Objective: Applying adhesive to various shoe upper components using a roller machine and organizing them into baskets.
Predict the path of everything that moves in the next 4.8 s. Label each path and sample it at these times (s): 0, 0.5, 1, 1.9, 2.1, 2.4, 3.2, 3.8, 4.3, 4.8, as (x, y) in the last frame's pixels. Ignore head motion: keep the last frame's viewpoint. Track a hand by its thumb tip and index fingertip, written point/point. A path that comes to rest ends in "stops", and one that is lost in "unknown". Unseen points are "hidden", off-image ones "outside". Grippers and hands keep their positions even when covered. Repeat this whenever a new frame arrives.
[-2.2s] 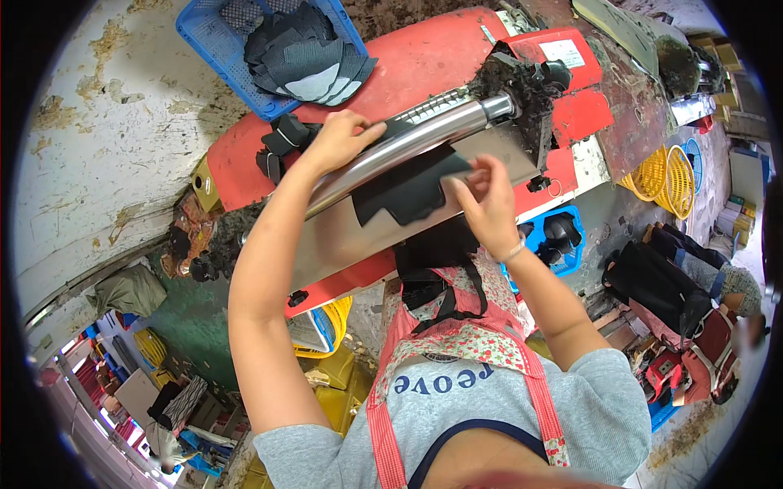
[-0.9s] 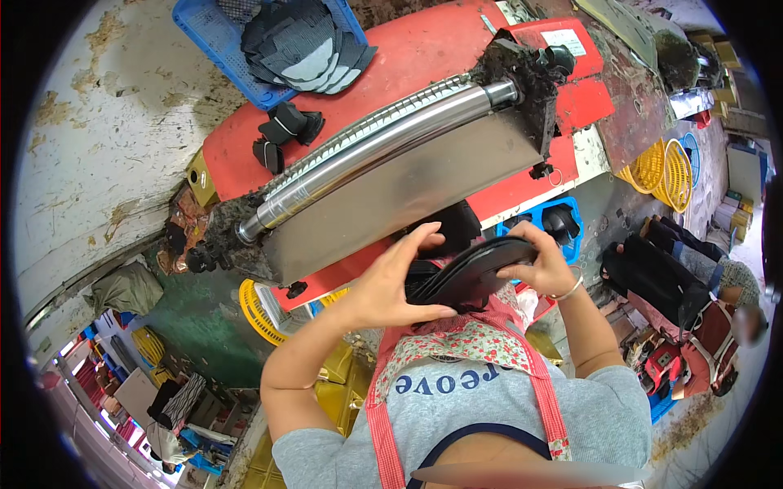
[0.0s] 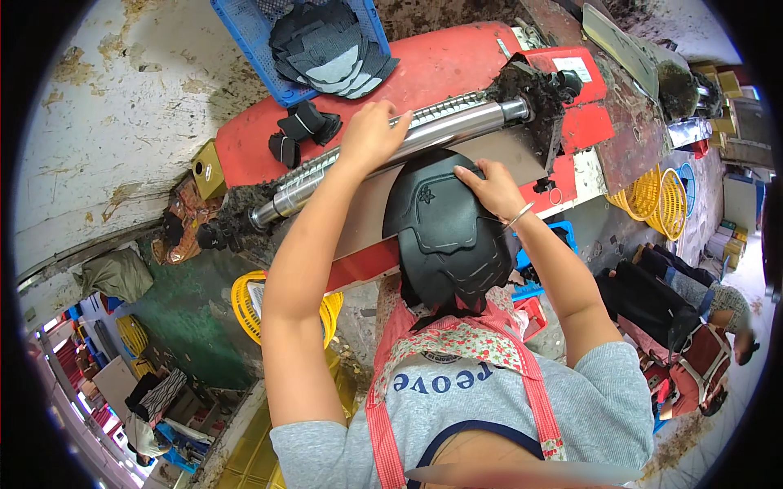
stack of black shoe uppers: (449, 232) (449, 226) (458, 227) (456, 229) (453, 230) (457, 229) (465, 217) (449, 196) hidden hidden
black shoe upper piece: hidden hidden hidden (340, 25) (325, 27) hidden hidden hidden hidden hidden
black shoe upper piece: hidden hidden hidden hidden (422, 157) (379, 45) hidden hidden hidden hidden
black shoe upper piece: hidden hidden hidden hidden hidden hidden hidden hidden (390, 34) (322, 37)
left hand: (409, 116)/(392, 113) (419, 120)/(400, 129) (402, 98)/(391, 92) (329, 32)/(324, 23) (364, 80)/(350, 65) (353, 45)/(342, 37) (387, 101)/(373, 89) (343, 42)/(334, 34) (379, 38)/(368, 27) (358, 109)/(344, 77)
right hand: (459, 171)/(472, 175) (463, 177)/(471, 177) (468, 184)/(478, 181) (468, 190)/(479, 193) (464, 169)/(476, 185) (470, 200)/(473, 196) (469, 175)/(476, 177) (459, 167)/(466, 164) (447, 226)/(471, 199) (439, 246)/(452, 225)

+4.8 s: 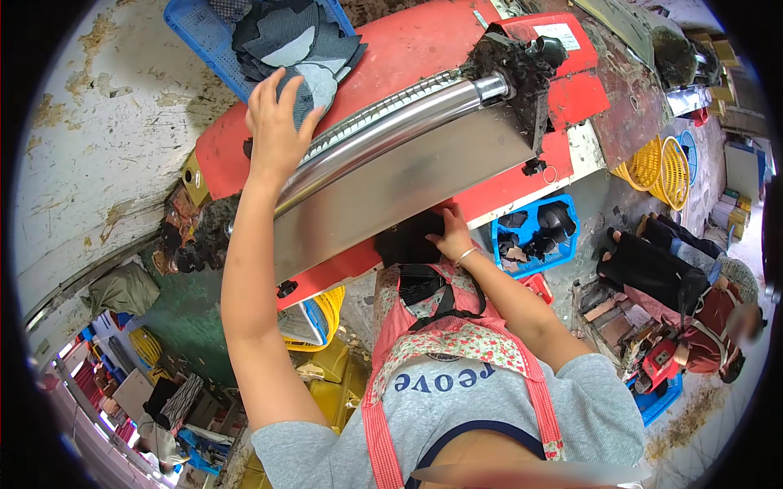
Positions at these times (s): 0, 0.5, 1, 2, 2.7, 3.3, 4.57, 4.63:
stack of black shoe uppers: (410, 240) (455, 266) (429, 233) (438, 222) (443, 221) (440, 218) (439, 221) (439, 224)
left hand: (317, 108)/(298, 76) (442, 297)/(437, 238) (283, 101)/(265, 105) (322, 18)/(304, 2) (366, 76)/(358, 69) (374, 104)/(354, 105) (351, 94)/(335, 75) (371, 103)/(355, 89)
right hand: (428, 235)/(440, 212) (484, 262)/(486, 236) (455, 209)/(451, 186) (461, 198)/(462, 180) (461, 190)/(470, 176) (445, 157)/(466, 162) (444, 164)/(459, 162) (446, 171)/(459, 168)

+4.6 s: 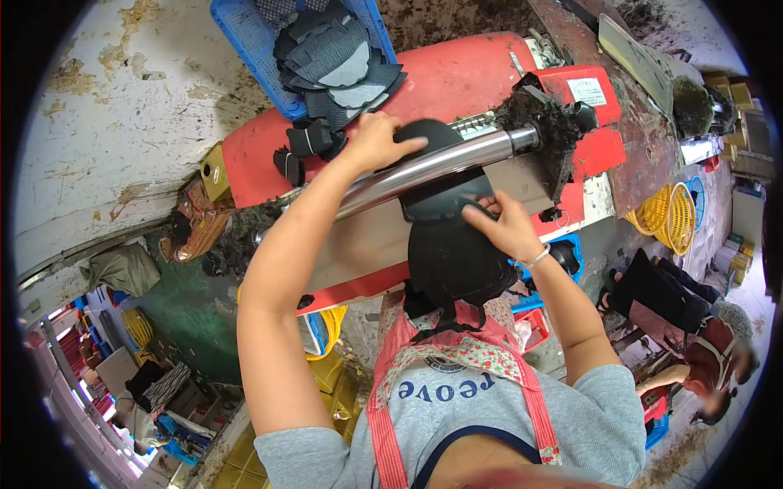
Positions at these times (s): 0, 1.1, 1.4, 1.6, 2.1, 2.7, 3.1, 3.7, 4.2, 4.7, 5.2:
black shoe upper piece: hidden hidden (428, 187) (420, 126) (326, 49) hidden hidden hidden hidden hidden hidden
nested white and blue baskets: (313, 335) (313, 335) (313, 335) (313, 335) (313, 335) (313, 335) (313, 335) (313, 335) (313, 335) (313, 335) (290, 312)
left hand: (410, 136)/(396, 119) (340, 63)/(323, 46) (420, 146)/(405, 140) (399, 106)/(391, 91) (415, 140)/(393, 126) (329, 100)/(313, 67) (489, 264)/(479, 223) (494, 360)/(502, 326) (425, 300)/(405, 287) (404, 365)/(402, 366) (377, 361)/(383, 361)
right hand: (472, 211)/(483, 208) (469, 230)/(480, 220) (466, 218)/(480, 207) (466, 241)/(476, 218) (483, 211)/(496, 190) (478, 249)/(484, 239) (511, 234)/(509, 207) (552, 345)/(561, 303) (445, 350)/(448, 326) (411, 339)/(409, 327) (316, 291)/(329, 285)

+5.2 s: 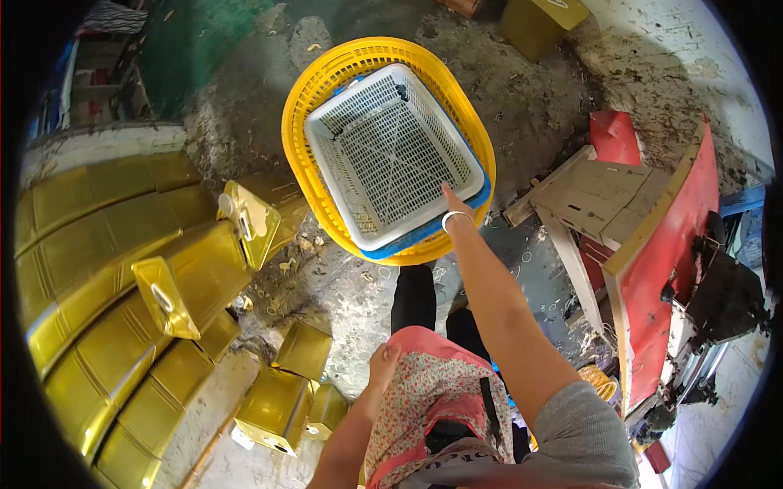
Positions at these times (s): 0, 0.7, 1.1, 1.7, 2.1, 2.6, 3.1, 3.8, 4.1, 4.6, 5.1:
nested white and blue baskets: (394, 159) (472, 167) (713, 129) hidden hidden (732, 305) (720, 281) (741, 300) stops
banded bundle of small black pieces: (723, 243) (723, 243) (723, 243) (723, 243) (723, 243) (723, 243) (701, 226) (753, 175) (725, 221) (665, 271) (673, 262)
banded bundle of small black pieces: (722, 245) (722, 245) (722, 245) (722, 245) (722, 245) (722, 245) (713, 236) hidden (754, 211) (675, 254) (672, 252)
banded bundle of small black pieces: (704, 251) (704, 251) (704, 251) (704, 251) (704, 251) (704, 251) (704, 251) (716, 240) (701, 225) (715, 406) (636, 339)
left hand: (397, 344)/(399, 348) (338, 297)/(339, 271) (447, 270)/(405, 169) unknown
right hand: (444, 189)/(451, 202) (539, 305)/(550, 285) (666, 349)/(673, 313) unknown

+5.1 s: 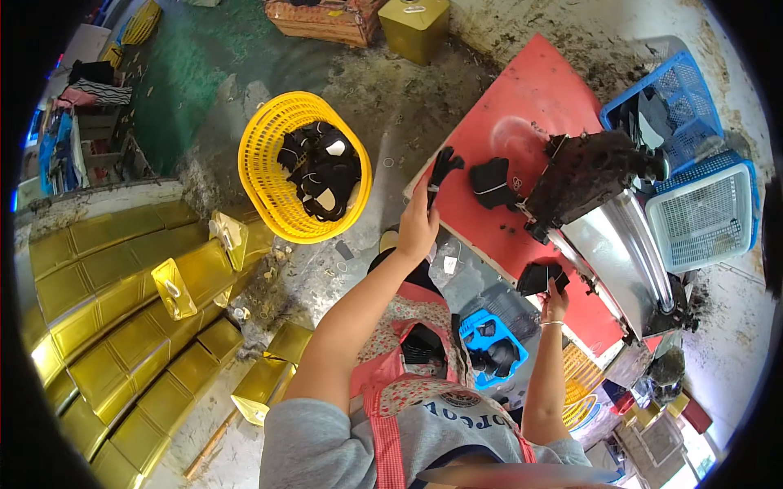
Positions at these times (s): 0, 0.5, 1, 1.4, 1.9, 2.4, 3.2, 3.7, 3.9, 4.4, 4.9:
banded bundle of small black pieces: (442, 171) (529, 253) (515, 248) (515, 248) (515, 248) (515, 248) hidden hidden hidden hidden hidden
banded bundle of small black pieces: (541, 279) (560, 283) (551, 281) (551, 281) (551, 281) (551, 281) hidden hidden hidden hidden hidden
yellow oval basket of shoe parts: (306, 167) (306, 167) (306, 167) (301, 164) (284, 164) (306, 69) (382, 58) (385, 69) (391, 70) (373, 81) (373, 81)
left hand: (439, 205)/(431, 176) (504, 265)/(524, 255) (376, 255)/(365, 242) (315, 239)/(305, 244) (287, 237)/(283, 232) (252, 147)/(250, 138) (360, 141)/(360, 139) (376, 158)/(374, 155) (379, 164)/(376, 164) (367, 228)/(362, 227) (368, 221)/(364, 223)
right hand: (553, 280)/(554, 283) (572, 288)/(566, 289) (433, 298)/(437, 297) (391, 185)/(399, 179) (376, 175)/(374, 167) (389, 122)/(393, 118) (454, 113)/(459, 104) (455, 119)/(461, 113) (463, 120)/(471, 116) (445, 148)/(455, 152) (349, 182)/(347, 179)

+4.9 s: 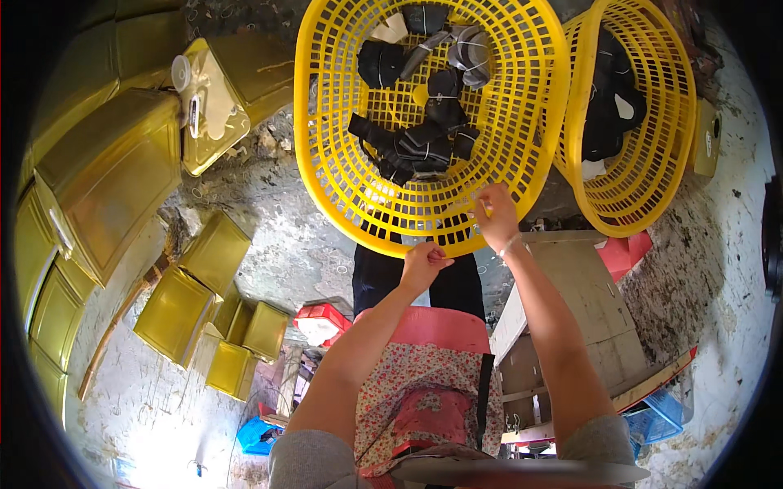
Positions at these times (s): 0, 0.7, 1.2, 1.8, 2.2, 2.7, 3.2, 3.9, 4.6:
long dark fabric strip: hidden hidden hidden (463, 240) (527, 270) hidden hidden hidden hidden
short dark fabric strip: (366, 152) (366, 152) (366, 152) (358, 150) (348, 174) (332, 222) hidden hidden hidden
left hand: (449, 262)/(440, 256) (427, 223)/(419, 219) (420, 226)/(416, 222) (375, 175)/(373, 163) (369, 159)/(369, 154) (325, 241)/(314, 236) (464, 274)/(460, 262) (468, 267)/(467, 269) (462, 257)/(459, 257)
right hand: (480, 202)/(482, 197) (430, 185)/(428, 179) (417, 190)/(415, 183) (497, 270)/(497, 263) (539, 294)/(541, 286) (489, 251)/(493, 247) (457, 180)/(452, 168) (449, 113)/(467, 104) (429, 163)/(433, 130)

